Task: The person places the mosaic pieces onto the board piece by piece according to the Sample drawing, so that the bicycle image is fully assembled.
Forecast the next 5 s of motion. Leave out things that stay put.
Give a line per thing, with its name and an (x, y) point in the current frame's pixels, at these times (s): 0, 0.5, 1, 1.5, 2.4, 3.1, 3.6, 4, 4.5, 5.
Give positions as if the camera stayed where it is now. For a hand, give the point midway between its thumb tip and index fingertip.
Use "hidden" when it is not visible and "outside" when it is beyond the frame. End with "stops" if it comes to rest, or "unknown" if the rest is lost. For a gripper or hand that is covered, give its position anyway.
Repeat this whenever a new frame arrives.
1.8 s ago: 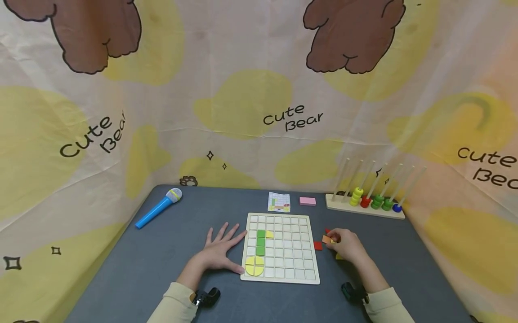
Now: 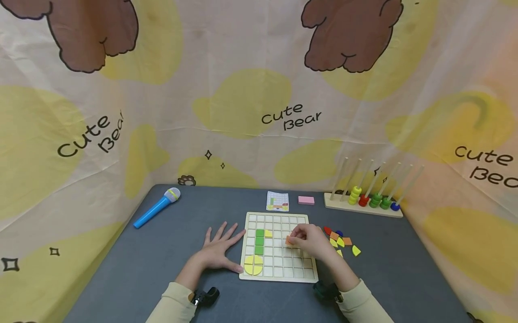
orange square tile: (289, 242) (276, 248) (268, 257) stops
right hand: (287, 241) (272, 248) (264, 257) (264, 260) (280, 240) (308, 231) (324, 230) (331, 234) (331, 237) (334, 237)

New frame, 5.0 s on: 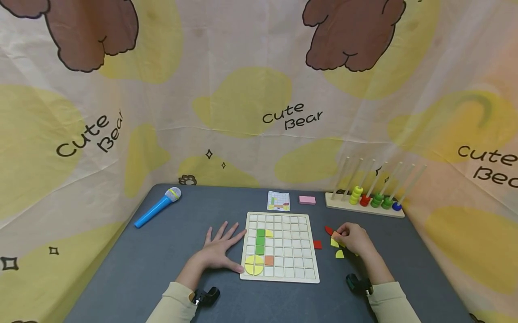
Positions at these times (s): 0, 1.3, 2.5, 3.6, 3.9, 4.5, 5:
orange square tile: (335, 235) (305, 243) (281, 258) stops
right hand: (335, 237) (301, 241) (277, 258) (275, 260) (280, 253) (301, 245) (319, 244)

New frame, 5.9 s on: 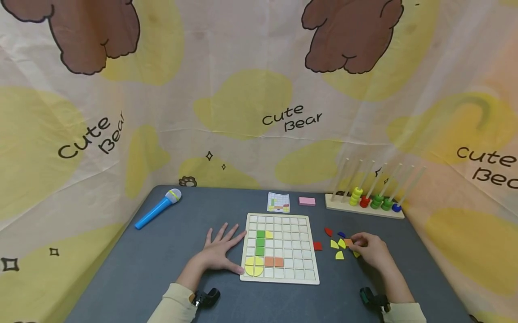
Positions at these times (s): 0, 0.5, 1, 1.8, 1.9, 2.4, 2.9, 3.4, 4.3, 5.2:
orange square tile: (349, 242) (349, 243) (343, 235) (317, 239) (313, 241) (299, 247) (290, 256) (288, 262) stops
right hand: (349, 244) (348, 245) (343, 237) (315, 239) (312, 240) (297, 245) (287, 254) (285, 262) (295, 253) (323, 230)

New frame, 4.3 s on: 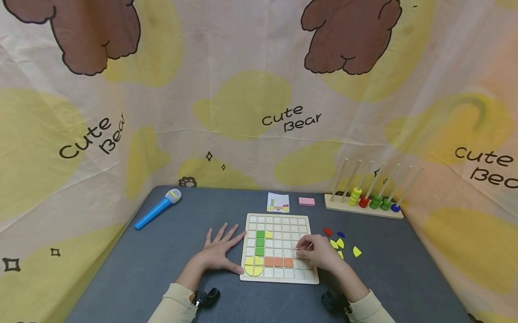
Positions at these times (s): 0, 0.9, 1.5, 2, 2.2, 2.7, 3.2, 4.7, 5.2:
red quarter-circle tile: (328, 231) (328, 231) (327, 230) (326, 228) (324, 228) (313, 233) (300, 244) (298, 254) (298, 254)
right hand: (294, 252) (322, 230) (324, 231) (322, 232) (319, 230) (309, 234) (297, 242) (299, 248) (315, 245)

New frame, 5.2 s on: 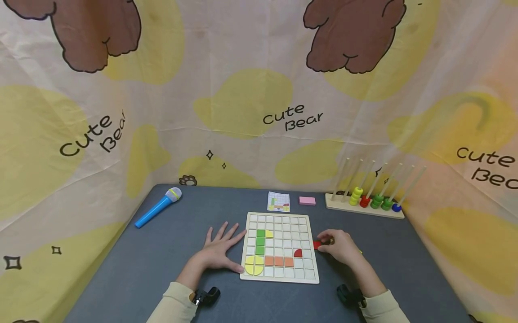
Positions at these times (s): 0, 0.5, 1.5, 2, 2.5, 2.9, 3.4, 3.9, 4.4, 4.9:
red square tile: (317, 245) (317, 245) (308, 244) (307, 250) stops
yellow quarter-circle tile: hidden hidden hidden hidden hidden hidden (333, 243) (334, 242) (329, 240) (317, 242)
right hand: (316, 244) (315, 245) (307, 242) (304, 248) (304, 251) (315, 246) (330, 243) (330, 245) (325, 242) (316, 241)

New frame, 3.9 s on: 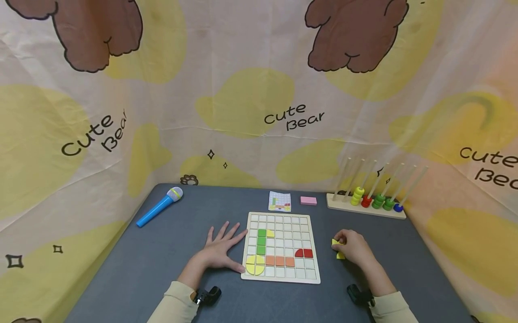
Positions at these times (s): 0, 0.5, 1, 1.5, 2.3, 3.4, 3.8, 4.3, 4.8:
yellow quarter-circle tile: (335, 242) (330, 240) (319, 242) (305, 253) (299, 263) stops
right hand: (332, 245) (326, 242) (317, 241) (302, 250) (296, 262) (328, 241) (339, 242) stops

